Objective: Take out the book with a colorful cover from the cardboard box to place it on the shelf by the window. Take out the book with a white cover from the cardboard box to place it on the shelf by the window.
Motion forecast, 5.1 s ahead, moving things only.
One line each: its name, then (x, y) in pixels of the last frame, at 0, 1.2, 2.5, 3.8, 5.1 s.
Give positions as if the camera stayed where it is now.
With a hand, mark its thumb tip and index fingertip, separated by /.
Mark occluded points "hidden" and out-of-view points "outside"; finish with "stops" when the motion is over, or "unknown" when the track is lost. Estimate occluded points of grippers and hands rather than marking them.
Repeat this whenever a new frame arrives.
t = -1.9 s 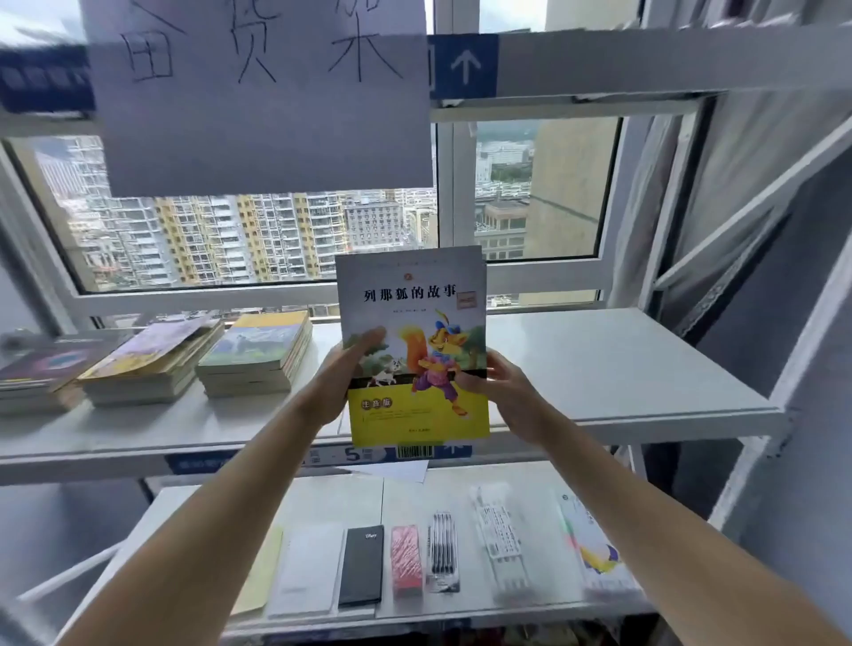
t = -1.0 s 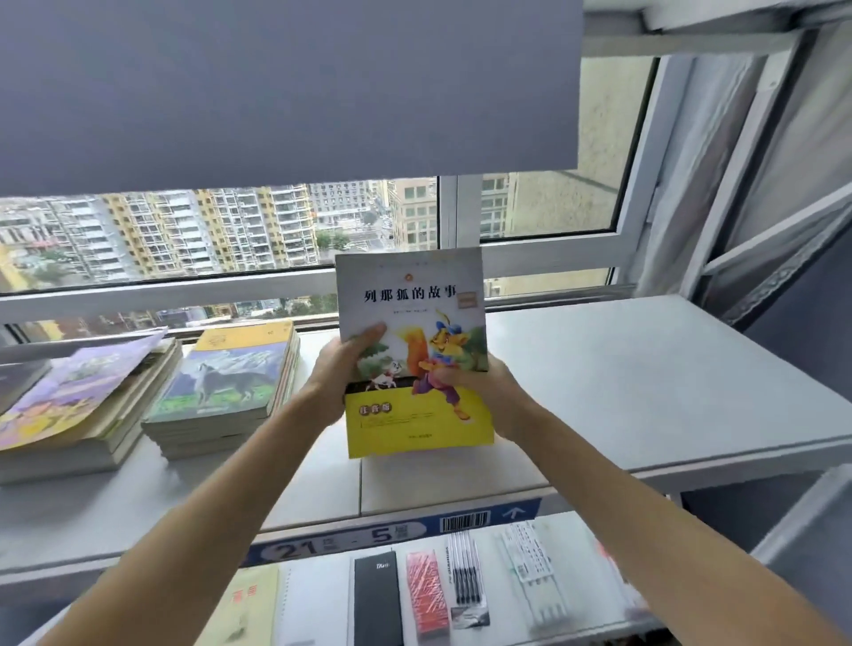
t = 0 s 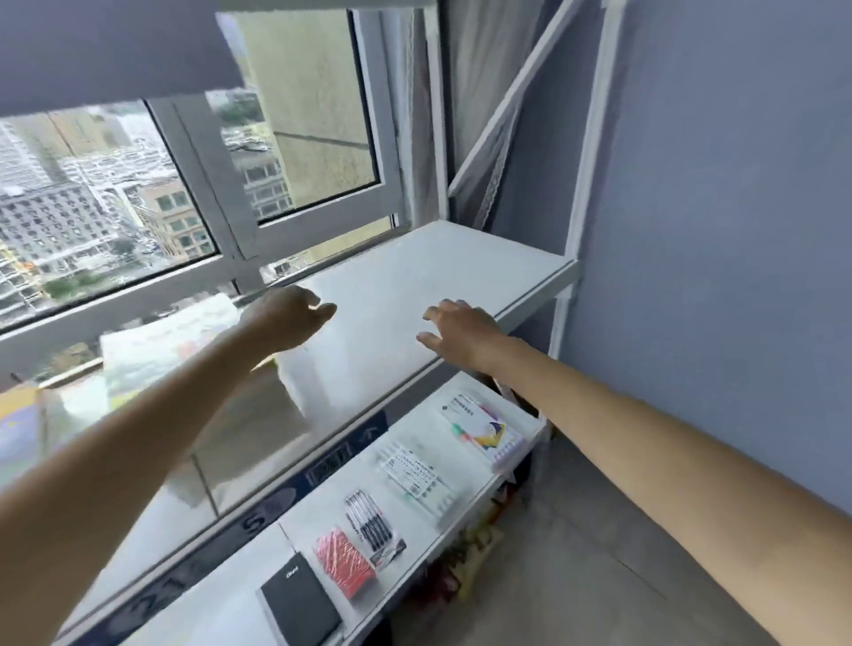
stack of Classic Readings books with orange fox cover: hidden outside outside outside (558, 276)
left hand: (330, 303)/(313, 317) outside outside outside (496, 294)/(472, 286)
right hand: (420, 331)/(429, 318) outside outside outside (563, 289)/(553, 282)

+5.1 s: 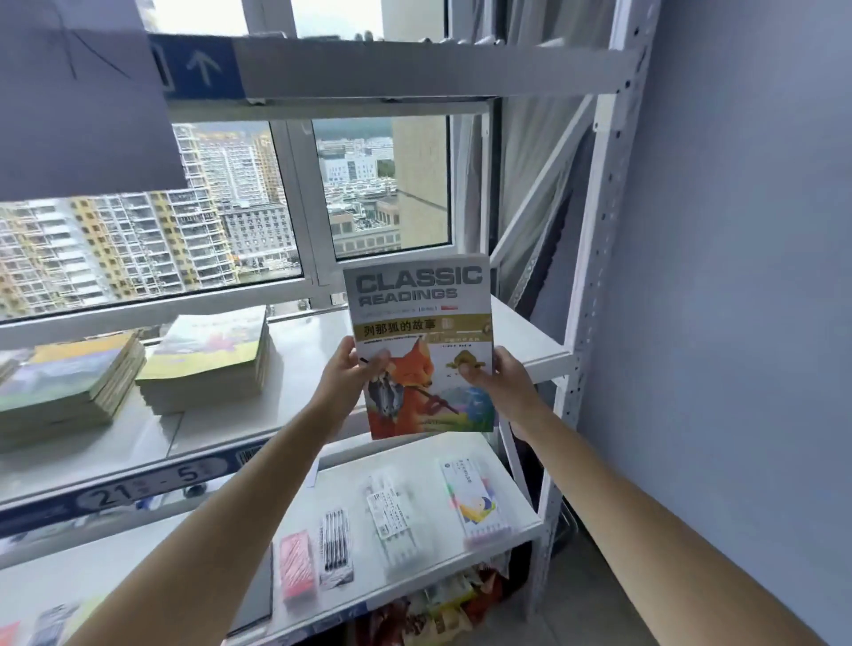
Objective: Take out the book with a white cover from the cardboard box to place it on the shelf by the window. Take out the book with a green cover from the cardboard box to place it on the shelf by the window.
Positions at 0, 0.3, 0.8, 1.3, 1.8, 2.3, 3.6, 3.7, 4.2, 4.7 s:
stack of Classic Readings books with orange fox cover: (422, 346) (361, 306) (344, 308) (336, 334) stops
left hand: (389, 350)/(382, 339) (332, 312)/(324, 301) (318, 295)/(312, 294) (322, 307)/(312, 324) (391, 308)/(373, 321) (662, 543)/(647, 528) outside outside outside outside
right hand: (454, 362)/(465, 356) (385, 321)/(396, 313) (366, 343)/(380, 323) (354, 336)/(376, 339) (438, 346)/(462, 344) outside unknown

